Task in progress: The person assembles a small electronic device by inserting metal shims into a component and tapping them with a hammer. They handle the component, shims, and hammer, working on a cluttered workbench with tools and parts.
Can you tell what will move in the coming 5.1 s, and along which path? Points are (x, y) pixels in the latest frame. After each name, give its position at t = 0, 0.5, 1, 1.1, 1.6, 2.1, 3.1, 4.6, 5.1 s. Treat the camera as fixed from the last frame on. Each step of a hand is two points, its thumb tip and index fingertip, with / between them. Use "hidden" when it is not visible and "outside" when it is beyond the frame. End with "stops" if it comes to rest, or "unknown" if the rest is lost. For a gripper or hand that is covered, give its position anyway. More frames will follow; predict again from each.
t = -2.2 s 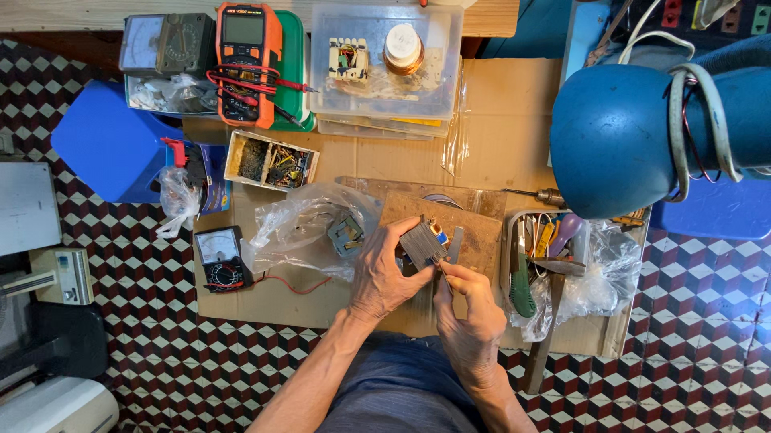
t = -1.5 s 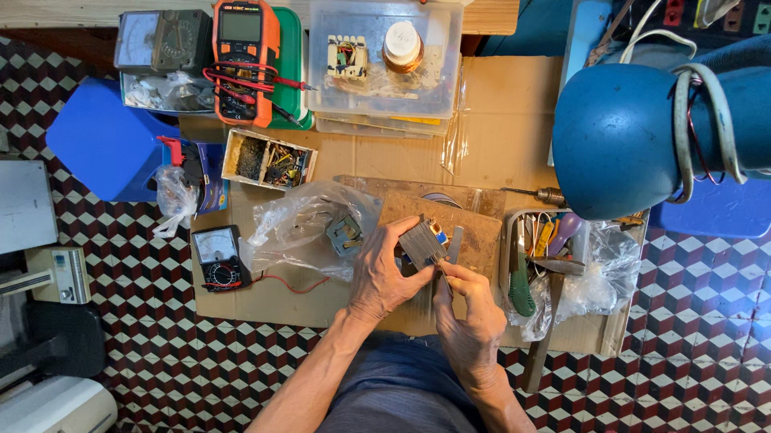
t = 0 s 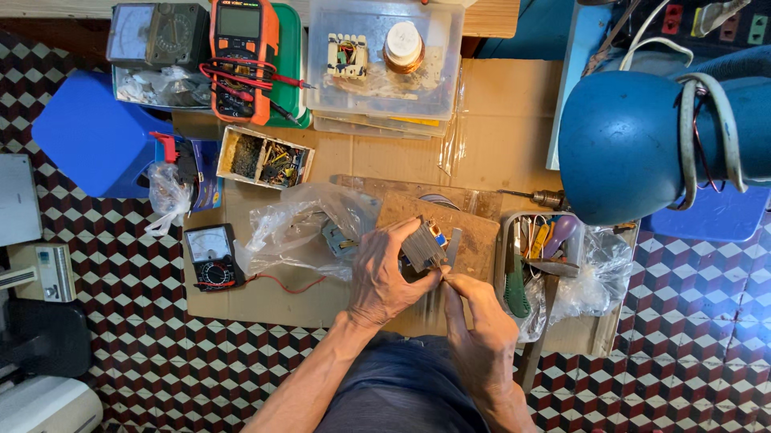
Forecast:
thin metal shim: hidden hidden hidden hidden (472, 235) (502, 245) (440, 271) stops
left hand: (439, 270)/(414, 221) (445, 267)/(413, 222) (442, 265)/(415, 222) (437, 264)/(416, 222) (438, 253)/(413, 220) (437, 252)/(412, 219) (435, 263)/(411, 223) stops
right hand: (450, 290)/(453, 276) (440, 269)/(441, 268) (442, 260)/(451, 262) (447, 259)/(453, 259) (464, 245)/(496, 228) (492, 248)/(497, 249) (444, 281)/(451, 272) (437, 276)/(442, 268) (444, 279)/(447, 272)

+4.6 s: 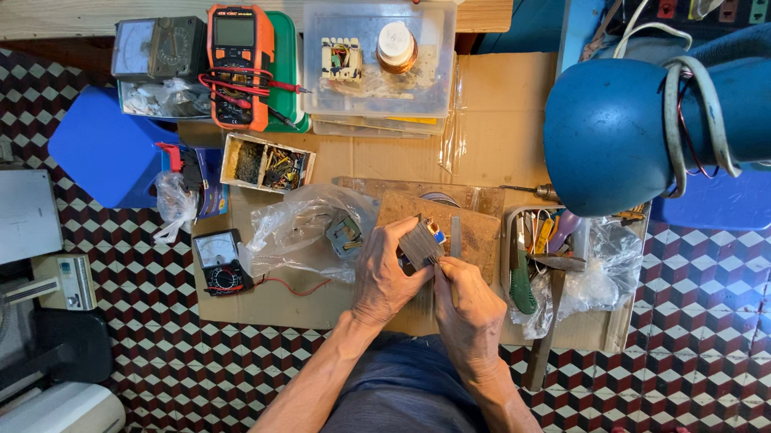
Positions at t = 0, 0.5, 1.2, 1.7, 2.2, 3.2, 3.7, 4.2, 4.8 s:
right hand: (438, 273)/(443, 265) (445, 275)/(449, 268) (448, 273)/(450, 272) (443, 271)/(448, 268) (449, 283)/(453, 272) (436, 265)/(442, 263) (444, 258)/(446, 266) (460, 259)/(460, 261) (484, 236)/(493, 235)

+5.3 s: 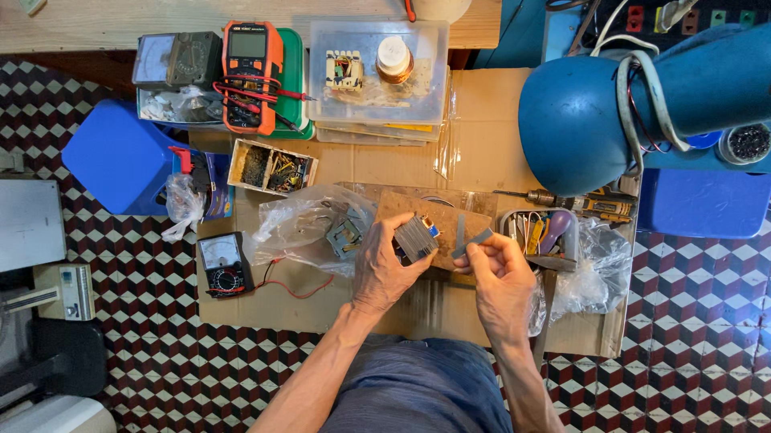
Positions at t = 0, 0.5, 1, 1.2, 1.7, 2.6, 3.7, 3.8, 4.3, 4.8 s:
thin metal shim: (473, 243) (441, 262) (432, 260) (431, 259) (433, 260) hidden hidden hidden hidden hidden
thin metal shim: (460, 230) (460, 230) (460, 230) (460, 230) (460, 230) (460, 230) (452, 252) (447, 252) (443, 251) (440, 250)
right hand: (473, 250)/(478, 240) (444, 271)/(449, 262) (435, 276)/(443, 268) (436, 275)/(443, 266) (436, 275)/(443, 258) (447, 250)/(456, 245) (452, 259)/(455, 251) (448, 260)/(453, 251) stops

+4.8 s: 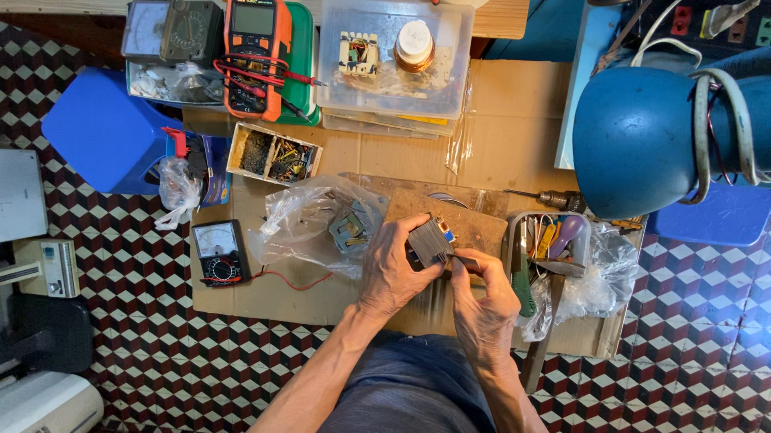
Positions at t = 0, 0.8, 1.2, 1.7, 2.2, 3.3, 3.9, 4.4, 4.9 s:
small laminated transformer: (429, 242) (431, 241) (431, 240) (433, 241) (432, 241) (431, 239) (428, 236) (432, 231) (438, 225)
hammer with wooden handle: (551, 313) (551, 313) (551, 313) (551, 313) (551, 313) (549, 305) (556, 298) (539, 305) (496, 315)
left hand: (439, 262)/(422, 218) (443, 266)/(424, 218) (442, 265)/(425, 216) (450, 259)/(426, 213) (447, 260)/(426, 215) (451, 252)/(424, 213) (451, 256)/(423, 207) (455, 246)/(429, 204) (459, 241)/(432, 200)
right hand: (457, 264)/(463, 253) (451, 261)/(453, 255) (450, 261)/(454, 254) (454, 266)/(462, 261) (453, 265)/(459, 261) (535, 290)/(566, 286) (549, 274)/(564, 283) (529, 312)/(551, 275) (490, 314)/(506, 274)

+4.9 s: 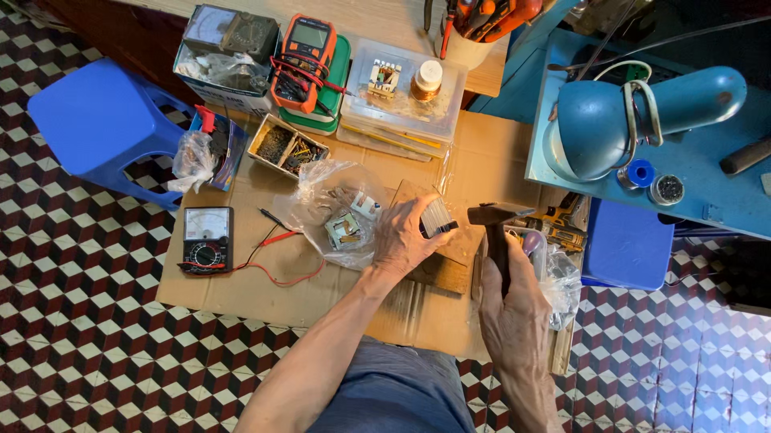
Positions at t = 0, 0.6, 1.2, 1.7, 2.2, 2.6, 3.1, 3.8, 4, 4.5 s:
hammer with wooden handle: (498, 255) (477, 258) (473, 260) (478, 255) (468, 259) (467, 258) (470, 256) (475, 290) (475, 286) (497, 282)
left hand: (453, 232)/(435, 196) (451, 233)/(433, 196) (450, 235)/(434, 197) (452, 234)/(434, 195) (449, 236)/(433, 197) (449, 236)/(435, 197) (450, 235)/(431, 198) (430, 221)/(422, 209) (432, 223)/(419, 211) (438, 223)/(424, 208)
right hand: (491, 260)/(503, 230) (473, 263)/(483, 239) (470, 265)/(486, 241) (472, 264)/(481, 245) (464, 261)/(477, 241) (466, 264)/(475, 247) (462, 259)/(474, 241) (479, 267)/(471, 271) (479, 264)/(471, 269) (501, 259)/(493, 256)

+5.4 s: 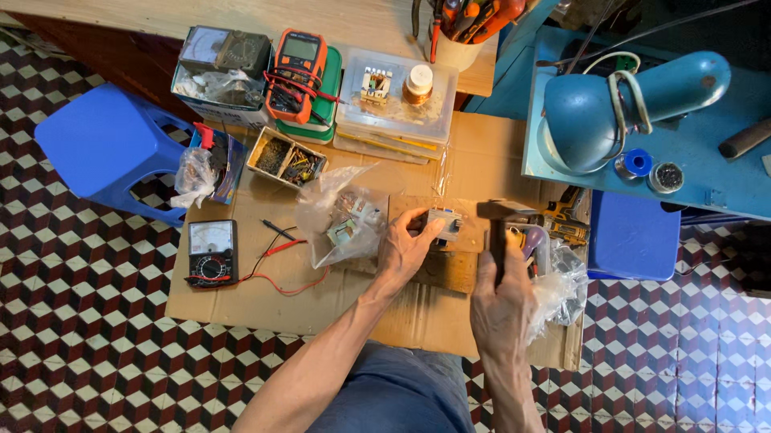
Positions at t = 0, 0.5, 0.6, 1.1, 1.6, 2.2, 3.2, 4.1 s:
hammer with wooden handle: (498, 249) (492, 254) (475, 251) (490, 246) (496, 251) (477, 245) (482, 256) (489, 249)
right hand: (488, 260)/(501, 238) (477, 261)/(487, 242) (472, 258)/(478, 242) (485, 256)/(491, 244) (481, 262)/(489, 245) (472, 255)/(481, 237) (473, 264)/(479, 250) (478, 260)/(485, 249)

